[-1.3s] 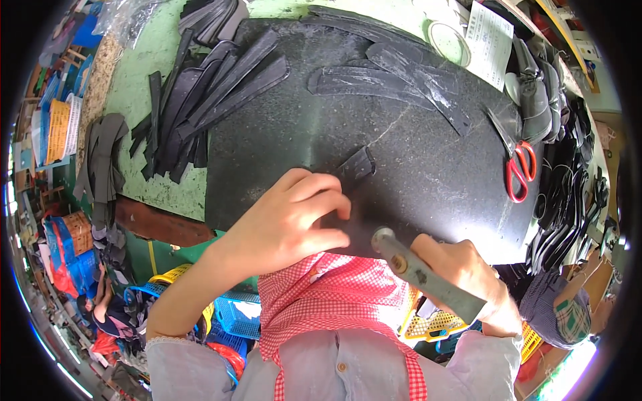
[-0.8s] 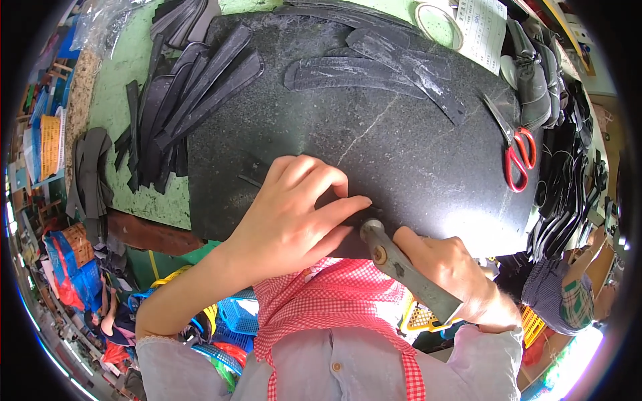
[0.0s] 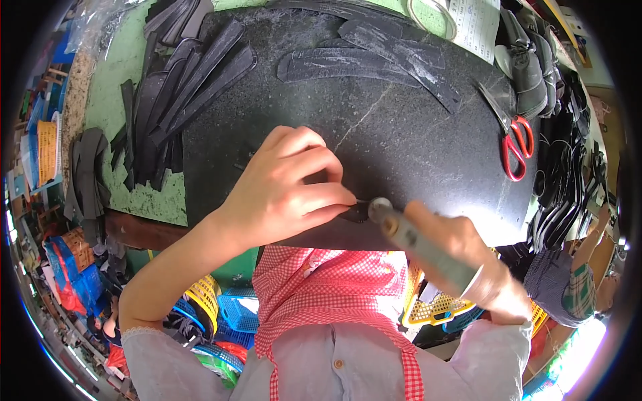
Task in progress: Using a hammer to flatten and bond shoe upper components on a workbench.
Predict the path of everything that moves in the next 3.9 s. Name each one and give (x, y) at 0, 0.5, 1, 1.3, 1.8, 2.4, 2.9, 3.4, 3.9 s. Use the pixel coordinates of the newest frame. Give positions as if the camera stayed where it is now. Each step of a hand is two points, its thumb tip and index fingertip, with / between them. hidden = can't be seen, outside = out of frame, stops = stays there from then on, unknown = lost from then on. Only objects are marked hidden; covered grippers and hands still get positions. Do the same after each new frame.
metal hammer with wooden handle: (416, 247) (390, 251) (368, 238) (343, 237) (326, 211) (301, 207) (466, 94) (515, 144) (420, 275)
black leather strip: (313, 182) (299, 179) (280, 185) (275, 196) (260, 186) (251, 189) (241, 109) (233, 104) (233, 104)
black leather strip: (403, 60) (403, 60) (403, 60) (403, 60) (403, 60) (403, 60) (403, 60) (457, 134) (325, 201)
left hand: (331, 212)/(349, 200) (310, 206)/(322, 192) (285, 197)/(297, 187) (265, 193)/(273, 179) (245, 179)/(245, 163) (256, 231)/(265, 217) (221, 141)/(232, 126) (438, 145)/(442, 125) (317, 214)/(339, 192)
right hand: (408, 244)/(411, 223) (385, 243)/(393, 222) (358, 229)/(362, 211) (339, 228)/(340, 205) (310, 207)/(305, 187) (299, 213)/(281, 175) (414, 105)/(428, 85) (471, 153)/(482, 134) (400, 286)/(407, 266)

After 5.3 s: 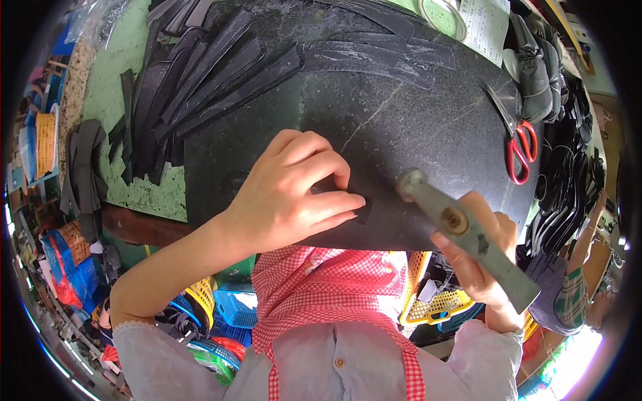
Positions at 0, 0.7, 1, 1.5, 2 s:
metal hammer with wooden handle: (471, 239) (392, 252) (390, 230) (355, 234) (331, 222)
black leather strip: (319, 190) (292, 183) (279, 190) (254, 190) (241, 194)
left hand: (338, 214)/(358, 198) (313, 205)/(325, 193) (290, 201)/(299, 189) (272, 195)/(277, 183) (248, 192)/(251, 180)
right hand: (421, 242)/(444, 229) (393, 240)/(400, 223) (382, 229)/(379, 211) (352, 225)/(352, 206) (327, 213)/(316, 194)

